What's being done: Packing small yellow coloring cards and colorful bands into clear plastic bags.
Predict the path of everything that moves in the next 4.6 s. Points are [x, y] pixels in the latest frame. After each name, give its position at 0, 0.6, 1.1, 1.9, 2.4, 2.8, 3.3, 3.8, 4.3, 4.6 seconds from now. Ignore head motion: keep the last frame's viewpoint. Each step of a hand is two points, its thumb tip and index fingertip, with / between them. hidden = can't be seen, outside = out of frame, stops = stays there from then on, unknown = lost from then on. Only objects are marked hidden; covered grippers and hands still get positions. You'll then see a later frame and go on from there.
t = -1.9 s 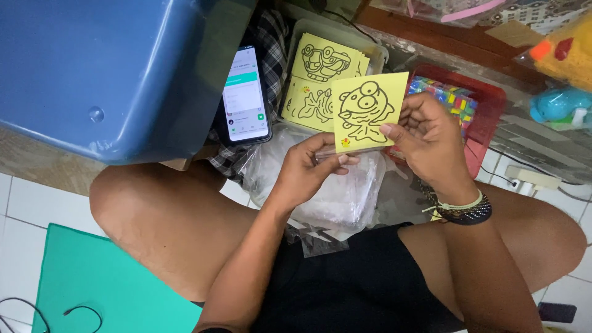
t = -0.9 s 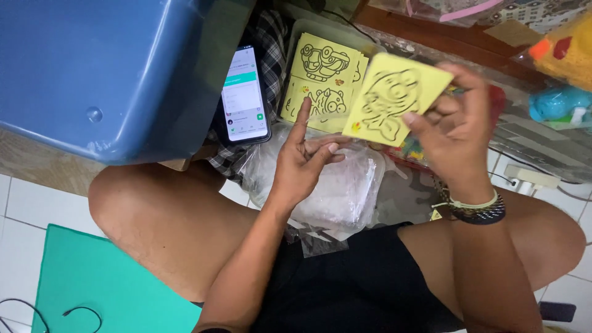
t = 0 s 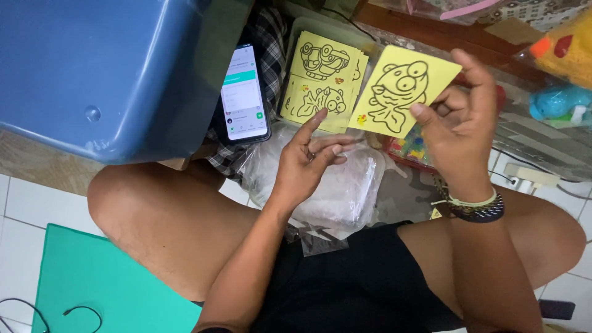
yellow fish coloring card: [400, 92] [402, 96] [379, 111] [336, 190] [359, 190] [380, 171] [367, 143] [362, 152] [376, 142] [380, 124]
small clear plastic bag: [335, 144] [336, 143] [344, 150] [310, 114] [308, 119] [317, 180] [331, 175] [334, 119] [334, 146] [349, 161]
left hand: [336, 151]/[324, 110] [340, 152]/[340, 138] [345, 154]/[342, 138] [305, 128]/[303, 115] [293, 126]/[298, 111] [335, 145]/[347, 119] [338, 171]/[344, 138] [321, 134]/[320, 114] [322, 142]/[325, 129] [340, 155]/[343, 138]
right hand: [416, 111]/[459, 55] [414, 114]/[433, 92] [394, 121]/[401, 106] [351, 187]/[363, 186] [375, 187]/[376, 186] [370, 185]/[369, 185] [387, 145]/[386, 140] [379, 156]/[374, 142] [393, 149]/[393, 142] [399, 129]/[403, 119]

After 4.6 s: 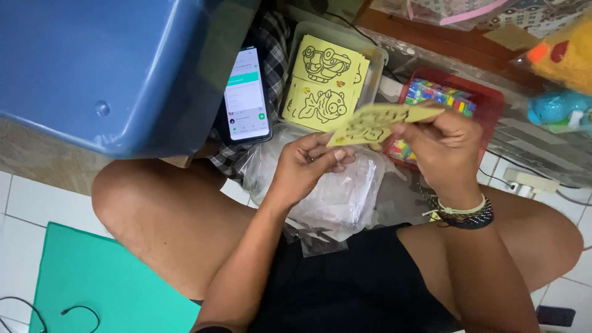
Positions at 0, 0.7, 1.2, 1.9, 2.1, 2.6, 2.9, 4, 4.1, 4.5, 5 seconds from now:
yellow fish coloring card: [377, 125] [400, 108] [379, 125] [392, 110] [405, 98] [373, 122] [363, 129] [359, 123] [354, 125] [338, 119] [338, 158]
small clear plastic bag: [347, 162] [348, 170] [351, 176] [347, 166] [349, 161] [346, 174] [342, 177] [336, 177] stops
left hand: [338, 156]/[341, 139] [346, 170]/[353, 152] [348, 171]/[356, 158] [340, 156]/[345, 150] [340, 157]/[345, 150] [340, 155]/[343, 150] [342, 157]/[345, 153] [340, 152]/[338, 144] [342, 155]/[340, 145] [334, 146]/[328, 138] [339, 159]/[333, 148]
right hand: [396, 130]/[399, 120] [415, 120]/[423, 107] [401, 130]/[403, 120] [410, 122]/[416, 112] [421, 116]/[427, 102] [390, 127]/[394, 122] [380, 136]/[381, 130] [374, 132]/[379, 132] [371, 131]/[375, 131] [352, 162]/[358, 155] [362, 146]/[360, 129]

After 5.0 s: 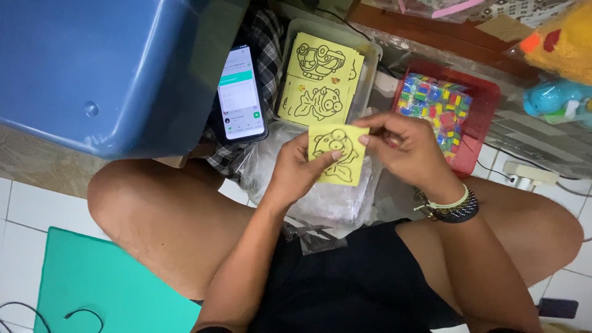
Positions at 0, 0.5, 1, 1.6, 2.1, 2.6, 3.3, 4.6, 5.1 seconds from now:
yellow fish coloring card: [337, 154] [327, 179] [333, 175] [334, 180] [333, 180] [333, 158] [350, 119] [361, 103] [347, 113]
small clear plastic bag: [333, 173] [328, 172] [333, 168] [338, 170] [338, 170] [337, 141] [359, 99] [375, 85] [366, 98]
left hand: [337, 156]/[331, 145] [334, 148]/[329, 128] [341, 157]/[326, 115] [336, 165]/[336, 133] [338, 162]/[338, 129] [336, 145]/[330, 119] [331, 144]/[331, 136] [326, 142]/[319, 128] [311, 127]/[307, 126]
right hand: [361, 142]/[358, 125] [348, 174]/[340, 153] [352, 161]/[353, 160] [367, 152]/[368, 133] [375, 155]/[378, 161] [354, 148]/[359, 147] [368, 125]/[371, 125] [374, 119]/[375, 117] [356, 133]/[360, 130]

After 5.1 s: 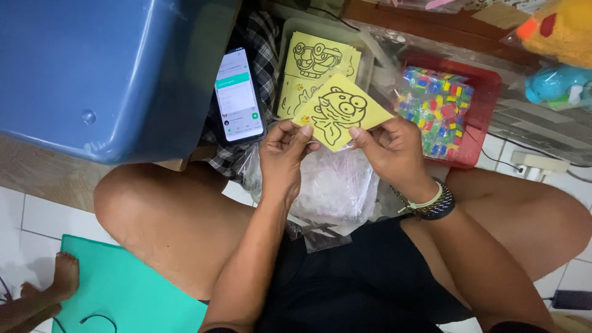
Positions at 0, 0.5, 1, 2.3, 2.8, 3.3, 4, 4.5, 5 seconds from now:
yellow fish coloring card: [340, 111] [347, 105] [363, 123] [352, 106] [349, 111] [347, 106] [340, 111] stops
small clear plastic bag: [359, 94] [365, 83] [388, 113] [372, 93] [368, 99] [367, 97] [359, 101] stops
left hand: [307, 127]/[303, 126] [313, 128]/[304, 118] [303, 124]/[318, 136] [313, 133]/[309, 124] [309, 133]/[305, 129] [305, 128]/[300, 121] [307, 126]/[295, 121] [317, 132]/[305, 128] [327, 132]/[312, 127]
right hand: [350, 130]/[353, 127] [358, 118]/[363, 119] [367, 115]/[369, 109] [357, 121]/[353, 118] [355, 131]/[348, 119] [354, 121]/[352, 125] [342, 130]/[341, 136] [348, 127]/[347, 132] [352, 119]/[350, 126]

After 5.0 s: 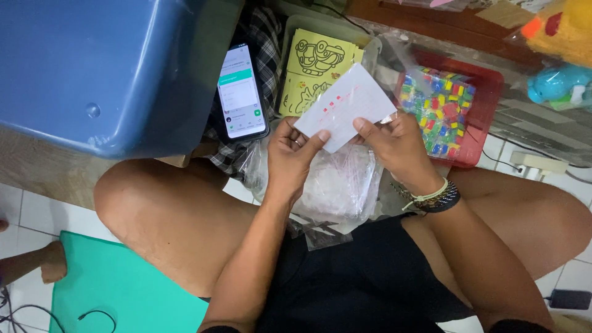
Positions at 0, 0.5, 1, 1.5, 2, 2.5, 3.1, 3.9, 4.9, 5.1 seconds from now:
yellow fish coloring card: [345, 108] [345, 113] [343, 114] [352, 105] [359, 102] [355, 103] [354, 110] [346, 104] [332, 117] [324, 113]
small clear plastic bag: [360, 97] [359, 102] [358, 104] [367, 94] [372, 92] [368, 93] [365, 104] [355, 97] [334, 102] [324, 98]
left hand: [330, 131]/[315, 125] [332, 135]/[320, 127] [332, 134]/[317, 128] [333, 133]/[322, 126] [330, 136]/[314, 139] [331, 135]/[314, 134] [313, 134]/[320, 124] [318, 130]/[300, 112] [334, 145]/[321, 138] [328, 143]/[322, 132]
right hand: [356, 118]/[354, 125] [346, 125]/[348, 134] [355, 120]/[361, 118] [377, 105]/[378, 110] [373, 107]/[374, 110] [371, 109]/[370, 116] [390, 103]/[377, 83] [370, 114]/[378, 95] [381, 110]/[380, 103] [413, 101]/[412, 98]

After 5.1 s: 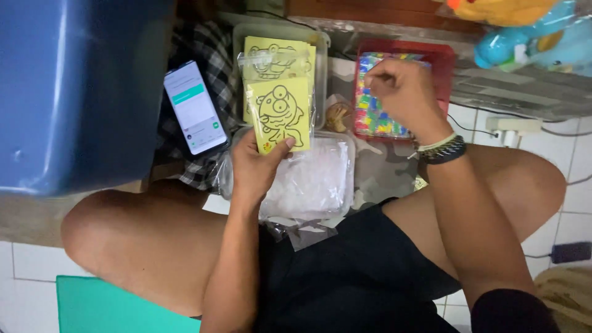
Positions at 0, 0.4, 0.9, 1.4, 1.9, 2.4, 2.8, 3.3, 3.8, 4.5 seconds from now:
yellow fish coloring card: [279, 115] [284, 116] [282, 115] [284, 116] [284, 117] [287, 117] [286, 118] [284, 116] [289, 118] [316, 136]
small clear plastic bag: [277, 100] [285, 102] [282, 100] [284, 103] [284, 104] [288, 103] [288, 104] [286, 103] [291, 106] [325, 130]
thin wooden stick: hidden hidden hidden hidden hidden hidden hidden hidden [343, 102] [357, 107]
left hand: [289, 143]/[282, 133] [294, 142]/[281, 136] [291, 139]/[279, 134] [293, 141]/[281, 137] [293, 142]/[282, 138] [295, 142]/[284, 138] [295, 142]/[283, 139] [294, 141]/[282, 138] [297, 143]/[285, 139] [312, 156]/[306, 142]
right hand: [366, 86]/[364, 83] [334, 127]/[340, 123] [340, 129]/[336, 127] [337, 125]/[335, 117] [339, 130]/[335, 129] [340, 128]/[335, 126] [344, 129]/[334, 129] [331, 120]/[333, 122] [353, 95]/[348, 96] [367, 106]/[368, 105]

